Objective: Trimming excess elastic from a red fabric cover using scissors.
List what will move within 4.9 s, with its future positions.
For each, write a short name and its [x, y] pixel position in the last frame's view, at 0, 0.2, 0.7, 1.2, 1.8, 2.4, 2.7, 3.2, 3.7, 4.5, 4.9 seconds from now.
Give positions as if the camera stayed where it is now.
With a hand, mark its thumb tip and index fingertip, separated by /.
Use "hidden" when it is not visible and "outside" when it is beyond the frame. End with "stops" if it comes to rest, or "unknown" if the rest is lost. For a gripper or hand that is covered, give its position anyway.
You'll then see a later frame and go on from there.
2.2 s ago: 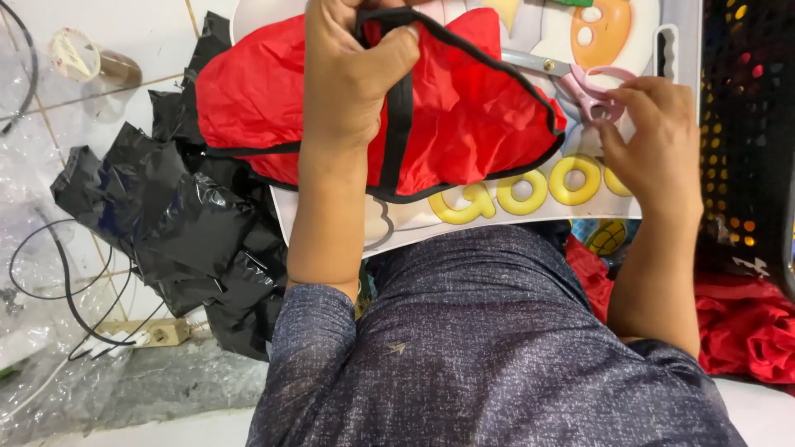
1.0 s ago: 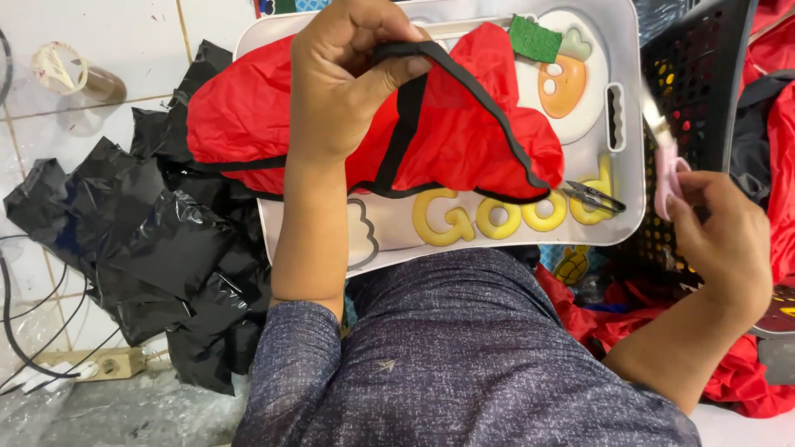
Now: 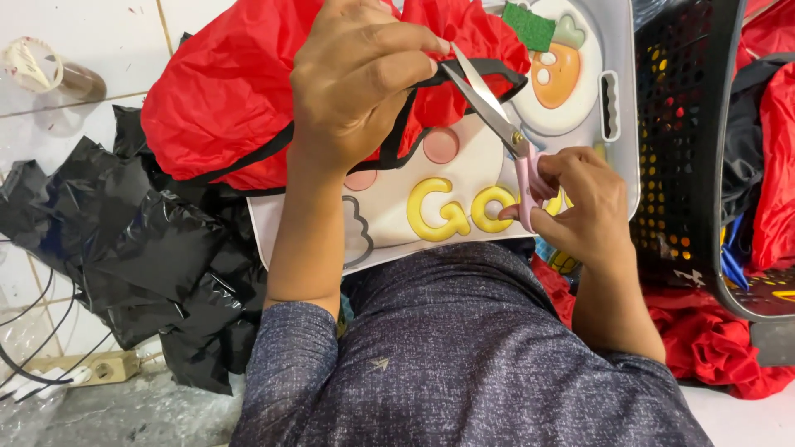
red fabric cover with black elastic trim: [273, 84] [274, 82] [286, 80] [292, 88] [297, 92] [380, 119] [375, 125] [272, 102] [262, 100] [256, 94] [265, 89]
pink-handled scissors: [518, 140] [517, 144] [534, 134] [537, 140] [532, 141] [537, 139] [518, 133] [521, 140] [555, 134] [543, 146] [531, 138]
left hand: [443, 59]/[435, 71] [445, 61]/[436, 77] [440, 60]/[436, 74] [444, 62]/[427, 69] [441, 68]/[421, 65] [420, 53]/[384, 37] [432, 72]/[405, 54] [426, 65]/[410, 65] [428, 57]/[418, 73] [424, 65]/[411, 84] [432, 60]/[415, 82]
right hand: [502, 207]/[540, 178] [504, 209]/[539, 178] [499, 209]/[525, 180] [506, 225]/[540, 181] [510, 205]/[538, 183] [501, 213]/[550, 174] [501, 202]/[540, 174] [503, 205]/[541, 178] [519, 231]/[551, 180] [514, 234]/[543, 197] [510, 218]/[536, 191]

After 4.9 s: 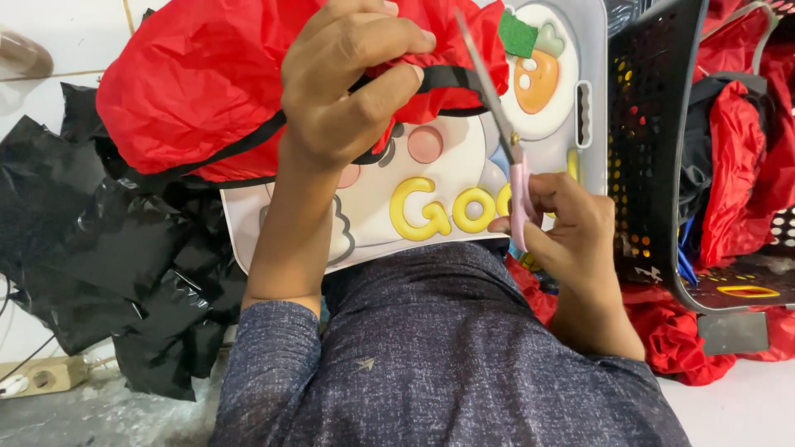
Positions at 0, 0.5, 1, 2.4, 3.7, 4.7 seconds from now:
red fabric cover with black elastic trim: [263, 77] [380, 113] [269, 101] [370, 105] [362, 125] [367, 130]
pink-handled scissors: [513, 143] [557, 113] [478, 9] [488, 141] [514, 38] [489, 116]
left hand: [432, 59]/[416, 79] [411, 40]/[372, 30] [404, 57]/[395, 46] [392, 28]/[371, 1] [396, 47]/[403, 29] [408, 43]/[423, 36]
right hand: [493, 219]/[517, 194] [511, 209]/[543, 165] [422, 104]/[474, 49] [464, 204]/[505, 178] [473, 50]/[507, 6] [463, 197]/[504, 155]

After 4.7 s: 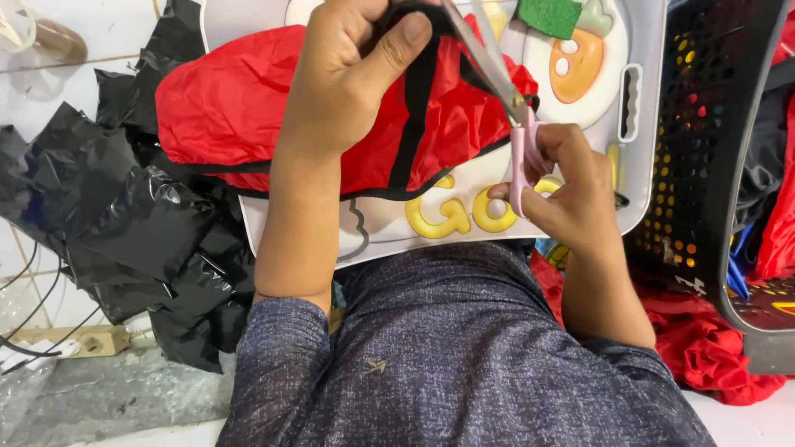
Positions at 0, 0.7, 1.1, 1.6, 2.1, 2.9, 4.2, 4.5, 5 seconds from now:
red fabric cover with black elastic trim: [379, 124] [368, 131] [379, 116] [287, 111] [278, 113] [270, 111] [310, 124] stops
pink-handled scissors: [518, 106] [547, 106] [521, 111] [546, 92] [529, 90] [543, 107] [503, 93] [504, 91] [524, 84]
left hand: [427, 27]/[446, 17] [429, 34]/[429, 13] [416, 12]/[428, 6] [415, 8]/[427, 33] [393, 3]/outside [448, 10]/outside [443, 17]/outside [448, 18]/outside [446, 16]/outside
right hand: [484, 193]/[532, 149] [499, 189]/[549, 151] [495, 180]/[536, 161] [524, 161]/[551, 145] [511, 148]/[549, 140] [496, 179]/[555, 163] [482, 166]/[510, 145] [482, 166]/[507, 154] [468, 164]/[512, 145]

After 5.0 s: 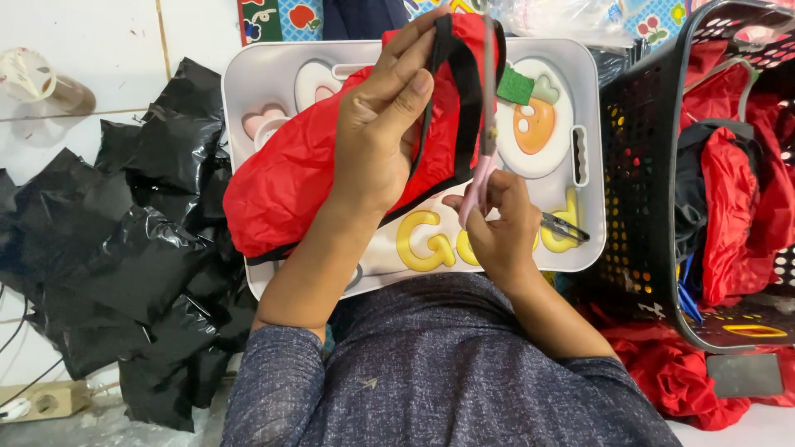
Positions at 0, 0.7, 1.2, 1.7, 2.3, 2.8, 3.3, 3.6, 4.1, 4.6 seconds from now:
red fabric cover with black elastic trim: [323, 155] [317, 156] [312, 156] [311, 148] [323, 132] [317, 130] [309, 133] [310, 133] [309, 134] [386, 120]
pink-handled scissors: [488, 134] [489, 140] [620, 78] [611, 48] [593, 58] [557, 144] [532, 161] [534, 165] [540, 159] [619, 144]
left hand: [432, 82]/[448, 33] [445, 94]/[448, 35] [451, 124]/[452, 107] [431, 84]/[429, 74] [459, 117]/[436, 50] [458, 105]/[459, 61] [450, 105]/[432, 60] [446, 119]/[426, 72] [452, 123]/[421, 70] [436, 93]/[435, 53]
right hand: [447, 198]/[483, 181] [461, 203]/[487, 186] [509, 131]/[566, 117] [464, 129]/[523, 111] [463, 148]/[500, 122] [488, 221]/[530, 181] [498, 218]/[539, 200] [514, 219]/[550, 195] [539, 210]/[553, 196] [550, 203]/[587, 189]

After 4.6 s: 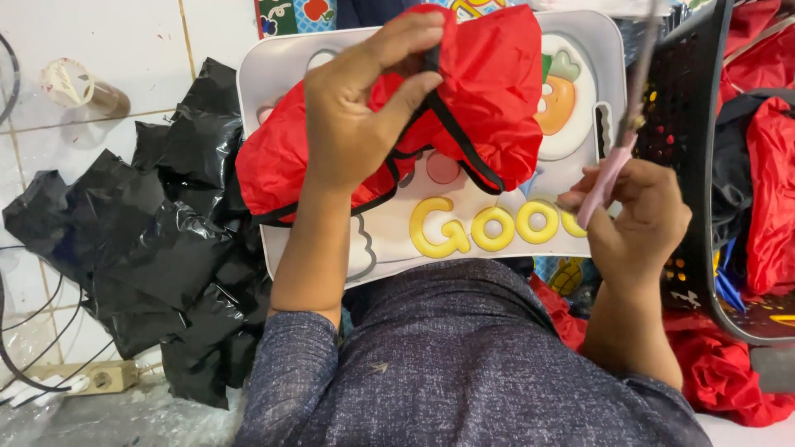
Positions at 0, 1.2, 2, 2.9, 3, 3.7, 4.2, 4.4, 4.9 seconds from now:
red fabric cover with black elastic trim: [391, 112] [372, 50] [312, 65] [337, 79] [341, 81] [345, 80] [347, 82] [352, 86] [355, 80]
pink-handled scissors: [630, 127] [515, 135] [501, 137] hidden hidden hidden hidden hidden hidden
small black thread snips: [597, 215] [597, 215] [579, 211] [500, 127] [490, 116] [506, 116] [509, 110] [512, 116] [499, 106]
left hand: [442, 80]/[437, 39] [384, 68]/[353, 7] [353, 46]/[353, 21] [425, 89]/[409, 58] [430, 93]/[416, 64] [441, 100]/[426, 70] [441, 99]/[428, 71] [443, 96]/[432, 60] [447, 98]/[436, 60]
right hand: [575, 190]/[614, 174] [520, 189]/[530, 180] [587, 227]/[586, 204] [482, 133]/[514, 112] [471, 121]/[500, 101] [479, 123]/[511, 101] [486, 118]/[512, 98] [487, 123]/[518, 104] [484, 114]/[503, 96]

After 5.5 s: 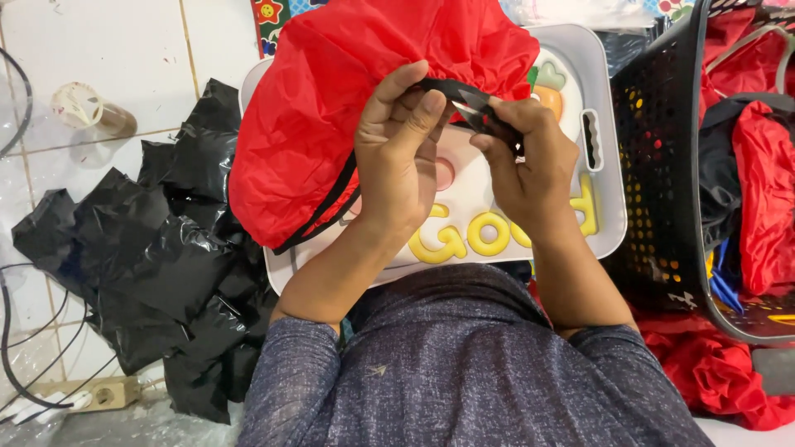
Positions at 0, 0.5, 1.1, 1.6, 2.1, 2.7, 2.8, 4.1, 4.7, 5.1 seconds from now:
red fabric cover with black elastic trim: [348, 93] [347, 93] [347, 92] [341, 88] [342, 106] [345, 118] [345, 118] [340, 122] stops
small black thread snips: [488, 119] [478, 113] [526, 130] [526, 132] [535, 129] [519, 104] [524, 116] [480, 141] stops
left hand: [436, 106]/[422, 70] [438, 105]/[423, 69] [448, 112]/[434, 73] [450, 117]/[453, 67] [470, 148]/[449, 125] [468, 141]/[447, 129] [463, 135]/[439, 123] [457, 137]/[438, 129] [457, 145]/[442, 132] [460, 143]/[441, 130]
right hand: [472, 134]/[497, 109] [471, 129]/[488, 113] [485, 115]/[499, 99] [482, 112]/[505, 98] [482, 119]/[501, 103] [488, 132]/[501, 89] [528, 136]/[512, 101] [465, 155]/[487, 127] [462, 153]/[490, 125] [470, 153]/[492, 125]

